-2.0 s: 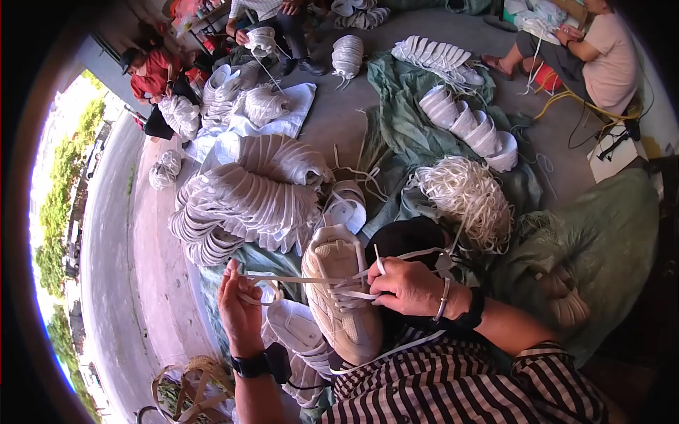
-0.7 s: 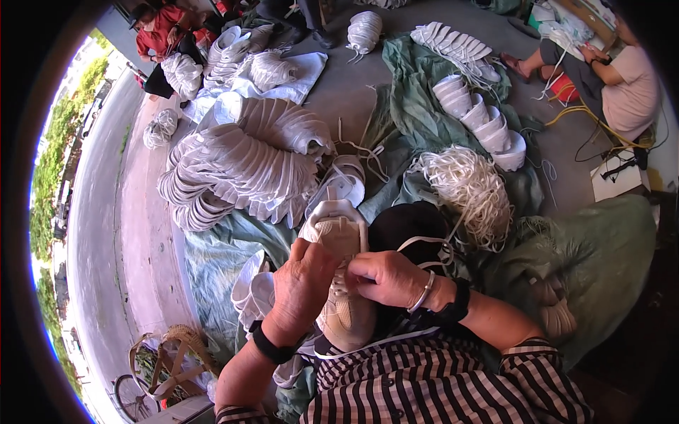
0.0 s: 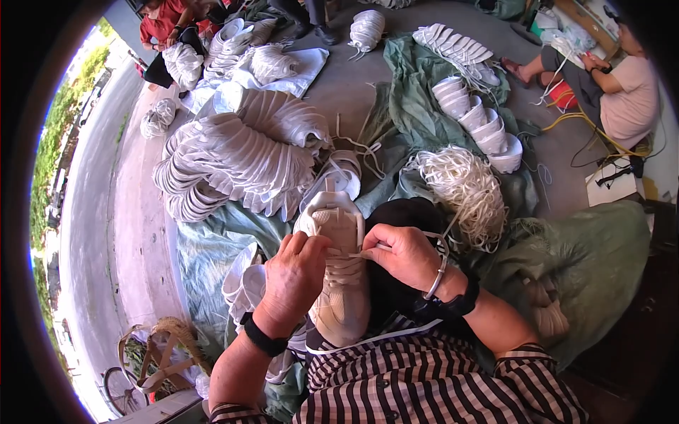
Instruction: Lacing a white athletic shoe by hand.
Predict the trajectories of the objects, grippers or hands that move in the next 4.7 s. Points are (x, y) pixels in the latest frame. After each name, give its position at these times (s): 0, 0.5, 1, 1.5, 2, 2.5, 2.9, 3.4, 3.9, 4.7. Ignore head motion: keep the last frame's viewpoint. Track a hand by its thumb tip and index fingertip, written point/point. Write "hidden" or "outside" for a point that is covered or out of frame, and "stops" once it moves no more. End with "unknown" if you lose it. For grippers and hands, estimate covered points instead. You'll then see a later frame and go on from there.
left hand: (323, 250)/(325, 244) (330, 261)/(326, 258) (329, 257)/(332, 252) (334, 257)/(327, 252) (337, 252)/(321, 251) (324, 259)/(330, 242) (335, 251)/(329, 250) (223, 250)/(230, 248) (273, 249)/(258, 222) (312, 263)/(318, 273)
right hand: (369, 252)/(370, 249) (364, 259)/(358, 245) (366, 257)/(362, 250) (364, 248)/(368, 241) (361, 255)/(361, 253) (368, 268)/(363, 256) (369, 279)/(354, 252) (478, 235)/(473, 230) (387, 247)/(388, 230) (373, 245)/(373, 247)

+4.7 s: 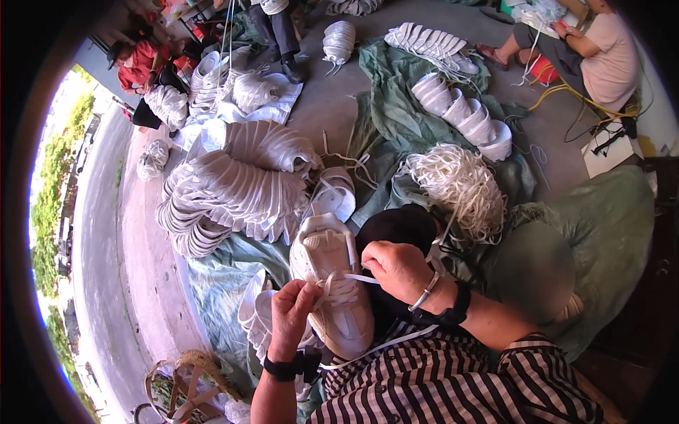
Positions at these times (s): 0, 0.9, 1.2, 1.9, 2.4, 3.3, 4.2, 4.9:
white flat shoelace: (338, 282) (336, 283) (337, 281) (339, 290) (369, 262) (348, 255) (334, 287) (346, 264)
left hand: (311, 285)/(319, 293) (305, 280)/(314, 290) (312, 273)/(307, 277) (308, 286)/(306, 275) (365, 271)/(359, 269) (375, 260)/(361, 250) (305, 282)/(305, 273) (337, 278)/(323, 277)
right hand: (366, 260)/(367, 262) (370, 266)/(363, 265) (366, 261)/(358, 257) (357, 268)/(354, 266) (358, 221)/(362, 219) (430, 90)/(359, 95) (318, 267)/(312, 262) (365, 228)/(373, 233)

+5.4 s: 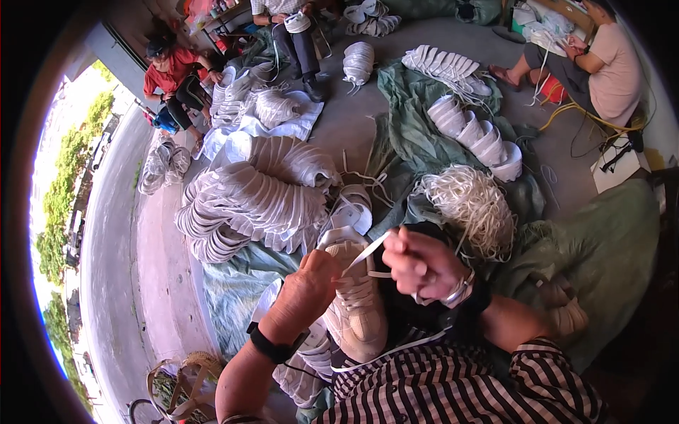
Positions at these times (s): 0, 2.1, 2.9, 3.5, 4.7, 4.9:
white flat shoelace: (354, 278) (346, 276) (345, 284) (340, 289) (345, 285) (348, 283)
left hand: (339, 285)/(339, 277) (329, 281)/(328, 275) (194, 284)/(199, 283) (236, 292)/(246, 297) (318, 285)/(320, 290) (323, 281)/(324, 286)
right hand: (405, 231)/(405, 251) (605, 91)/(603, 88) (565, 188)/(561, 197) (374, 265)/(375, 263) stops

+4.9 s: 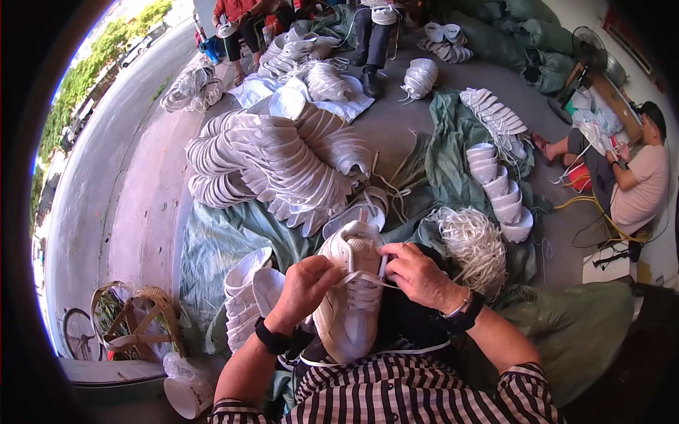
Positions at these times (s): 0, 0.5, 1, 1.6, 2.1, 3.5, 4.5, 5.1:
left hand: (339, 271)/(334, 276) (346, 272)/(358, 250) (342, 269)/(366, 264) (333, 271)/(345, 246) (345, 280)/(355, 255) (274, 250)/(286, 262) (225, 231)/(233, 219) (327, 276)/(323, 273)
right hand: (394, 276)/(393, 272) (396, 270)/(389, 264) (388, 271)/(389, 266) (353, 269)/(345, 260) (528, 130)/(522, 136) (400, 259)/(395, 252) (432, 249)/(434, 250) (392, 270)/(398, 269)

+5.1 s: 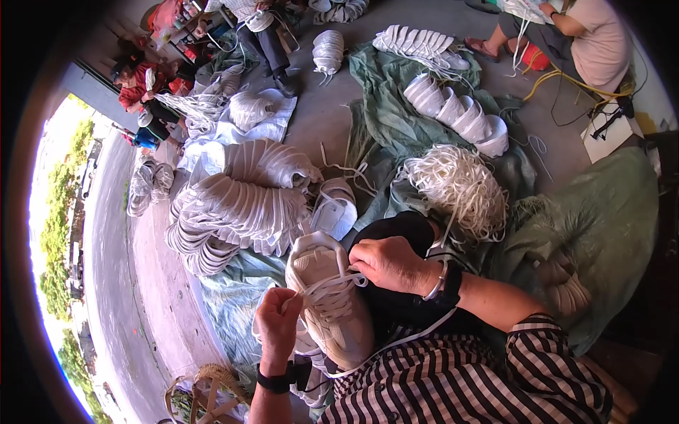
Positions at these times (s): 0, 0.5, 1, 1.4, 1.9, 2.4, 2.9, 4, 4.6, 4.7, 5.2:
left hand: (300, 299)/(296, 298) (221, 295)/(229, 283) (177, 291)/(177, 276) (281, 288)/(277, 276) (296, 291)/(301, 295) (296, 290)/(302, 295) (296, 289)/(305, 296) (306, 289)/(311, 293) (307, 280)/(307, 285) (306, 279)/(310, 287) (296, 281)/(310, 288)
right hand: (355, 265)/(359, 261) (354, 264)/(360, 263) (353, 264)/(358, 262) (353, 267)/(348, 265) (344, 269)/(343, 263) (354, 211)/(362, 213) (374, 303)/(388, 310) (332, 260)/(332, 259) (320, 276)/(311, 272) (321, 273)/(315, 271) (373, 213)/(377, 213)

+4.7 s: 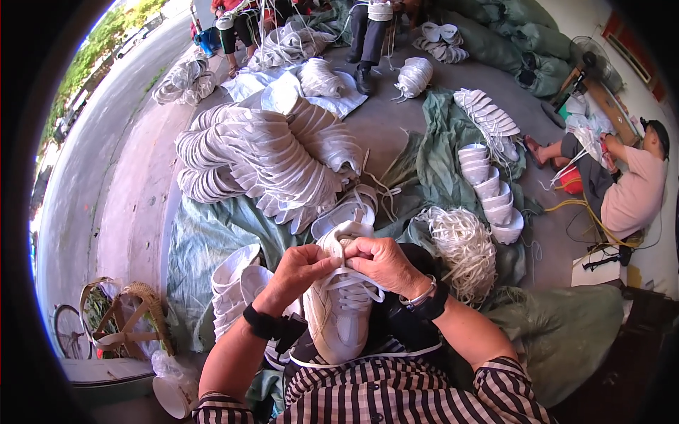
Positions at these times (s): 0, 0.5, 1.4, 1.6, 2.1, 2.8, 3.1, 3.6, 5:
white athletic shoe upper: (338, 293) (343, 292) (320, 292) (313, 292) (276, 278) (236, 306) (278, 274) (274, 289) (298, 275)
white flat shoelace: (350, 283) (355, 278) (325, 284) (314, 282) (242, 253) (208, 318) (261, 288) (249, 308) (291, 272)
white unlaced shoe upper: hidden hidden hidden hidden (327, 288) (317, 292) (362, 280) (383, 275) (344, 308)
left hand: (336, 259)/(330, 269) (325, 257)/(330, 270) (312, 229)/(317, 234) (305, 238)/(313, 236) (256, 235)/(269, 223) (192, 289)/(209, 268) (220, 289)/(238, 272) (224, 304)/(237, 296) (274, 242)/(286, 236)
right hand: (349, 261)/(344, 257) (406, 235)/(408, 236) (365, 284)/(360, 261) (359, 296)/(352, 261) (362, 285)/(346, 267) (330, 249)/(329, 241) (386, 243)/(385, 223) (447, 276)/(474, 224) (389, 217)/(363, 217)

